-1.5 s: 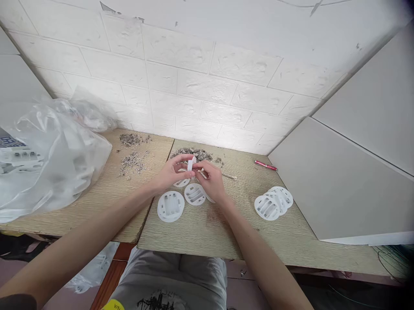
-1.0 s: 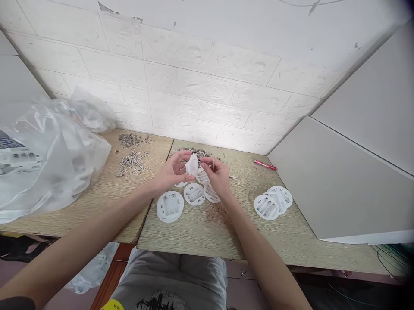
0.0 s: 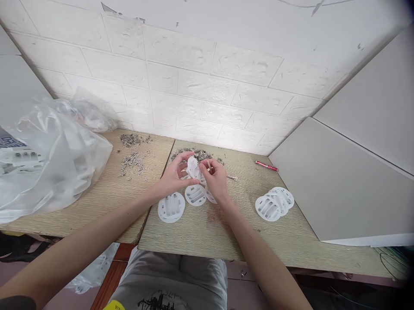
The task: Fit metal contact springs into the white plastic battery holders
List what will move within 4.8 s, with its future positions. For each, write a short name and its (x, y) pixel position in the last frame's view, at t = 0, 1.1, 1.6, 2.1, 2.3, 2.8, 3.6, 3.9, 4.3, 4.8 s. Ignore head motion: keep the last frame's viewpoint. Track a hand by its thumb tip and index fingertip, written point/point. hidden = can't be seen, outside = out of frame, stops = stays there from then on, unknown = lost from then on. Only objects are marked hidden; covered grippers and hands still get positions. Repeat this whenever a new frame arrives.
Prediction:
round white plastic battery holder: (193, 168) (189, 178) (195, 172) (194, 171) (190, 169) (188, 172) (187, 170) (187, 171) (186, 171) (186, 167)
thin wooden stick tool: hidden (206, 165) (211, 170) (210, 169) hidden hidden hidden hidden (206, 175) (212, 174)
left hand: (199, 181)/(195, 154) (196, 168)/(197, 172) (194, 165)/(199, 165) (192, 164)/(197, 160) (195, 171)/(194, 157) (195, 180)/(198, 161) (195, 178)/(195, 160) (193, 178)/(194, 163) (192, 177)/(195, 163) (193, 172)/(189, 155)
right hand: (201, 164)/(200, 166) (194, 169)/(196, 167) (200, 165)/(197, 164) (200, 164)/(199, 164) (204, 162)/(205, 161) (198, 166)/(197, 165) (197, 166)/(197, 164) (197, 168)/(195, 168) (196, 168)/(193, 170) (198, 166)/(198, 165)

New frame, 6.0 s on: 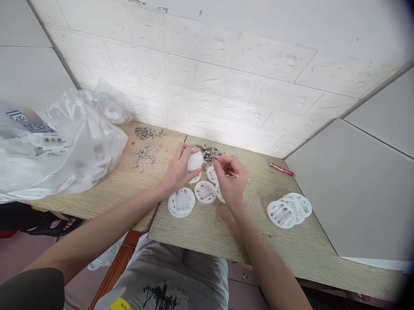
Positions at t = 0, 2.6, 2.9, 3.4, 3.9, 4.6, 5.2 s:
round white plastic battery holder: (195, 161) (200, 170) (199, 170) (202, 173) (202, 174) (201, 175) (201, 178)
thin wooden stick tool: (232, 175) (220, 169) (220, 171) (218, 170) (218, 171) (219, 174) (218, 176)
right hand: (215, 162)/(214, 160) (208, 165)/(207, 165) (206, 165)/(208, 165) (207, 165)/(206, 167) (208, 166)/(207, 167) (206, 168)/(208, 165) (207, 169)/(206, 169)

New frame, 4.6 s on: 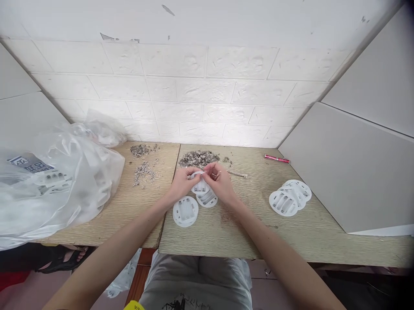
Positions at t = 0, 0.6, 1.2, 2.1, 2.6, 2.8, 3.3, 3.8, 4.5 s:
round white plastic battery holder: (200, 182) (200, 184) (207, 171) (200, 169) stops
thin wooden stick tool: (217, 177) (216, 179) (217, 174) (220, 165) (218, 166) (218, 167) (220, 166) (218, 165) (216, 169)
left hand: (203, 176)/(206, 175) (203, 178)/(205, 177) (203, 172)/(206, 159) (197, 163)/(203, 165) (197, 163)/(204, 165) (197, 164)/(203, 165) (197, 164)/(203, 163) (193, 162)/(200, 163) (197, 165)/(199, 163)
right hand: (203, 174)/(205, 171) (204, 175)/(203, 174) (212, 162)/(210, 163) (212, 165)/(210, 164) (210, 166)/(207, 166) (209, 166)/(206, 168) (210, 165)/(207, 166) (210, 165)/(208, 167) (208, 168)/(204, 169)

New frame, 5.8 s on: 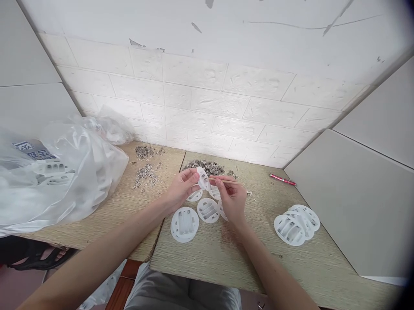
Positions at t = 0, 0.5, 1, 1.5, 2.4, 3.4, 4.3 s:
round white plastic battery holder: (203, 179) (204, 181) (204, 183) (200, 176) (206, 187) (207, 190) (214, 248)
thin wooden stick tool: (224, 181) (223, 186) (222, 190) (222, 179) (225, 198) (219, 205) (235, 253)
left hand: (200, 174)/(202, 174) (202, 177)/(202, 176) (203, 179)/(205, 175) (196, 169)/(200, 171) (207, 184)/(207, 183) (203, 188)/(208, 188) (213, 250)/(214, 249)
right hand: (217, 179)/(212, 179) (214, 184)/(209, 181) (212, 186)/(206, 184) (217, 179)/(212, 179) (213, 183)/(210, 182) (213, 187)/(209, 188) (227, 249)/(222, 249)

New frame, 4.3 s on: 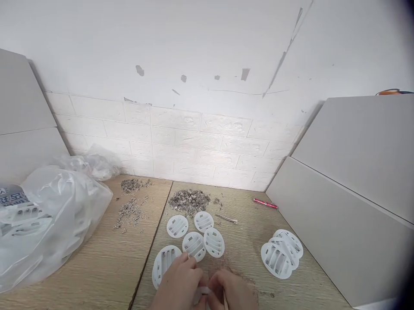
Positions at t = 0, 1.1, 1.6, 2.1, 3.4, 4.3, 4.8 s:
round white plastic battery holder: (202, 295) outside outside outside (197, 216) (183, 202) (182, 204)
thin wooden stick tool: (225, 299) (238, 301) hidden hidden (130, 221) (115, 227) (115, 225)
left hand: (199, 298)/(201, 297) (202, 286)/(206, 290) (205, 298)/(199, 294) (206, 299)/(202, 299) (198, 204)/(193, 216) (182, 198)/(187, 197) (183, 197)/(187, 197)
right hand: (216, 296)/(210, 296) (215, 286)/(212, 291) (221, 290)/outside (222, 305)/(214, 307) (140, 213)/(137, 210) (121, 219)/(124, 219) (128, 213)/(122, 214)

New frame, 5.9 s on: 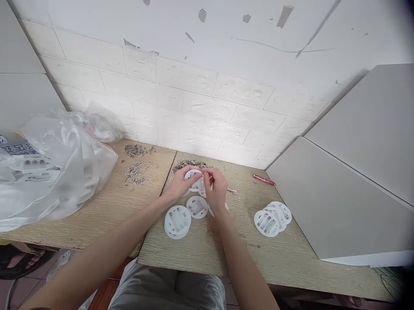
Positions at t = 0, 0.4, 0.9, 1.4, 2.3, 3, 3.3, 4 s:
round white plastic battery holder: (194, 180) (193, 180) (203, 177) (202, 182) stops
thin wooden stick tool: (185, 182) (210, 182) (219, 177) (217, 179) (216, 180) (217, 180) (218, 180) hidden
right hand: (206, 173)/(201, 171) (204, 173)/(197, 171) (210, 171)/(208, 170) (207, 172)/(204, 170) (207, 173)/(205, 172) (207, 174)/(206, 176) (208, 173)/(206, 176) (206, 176)/(206, 179)

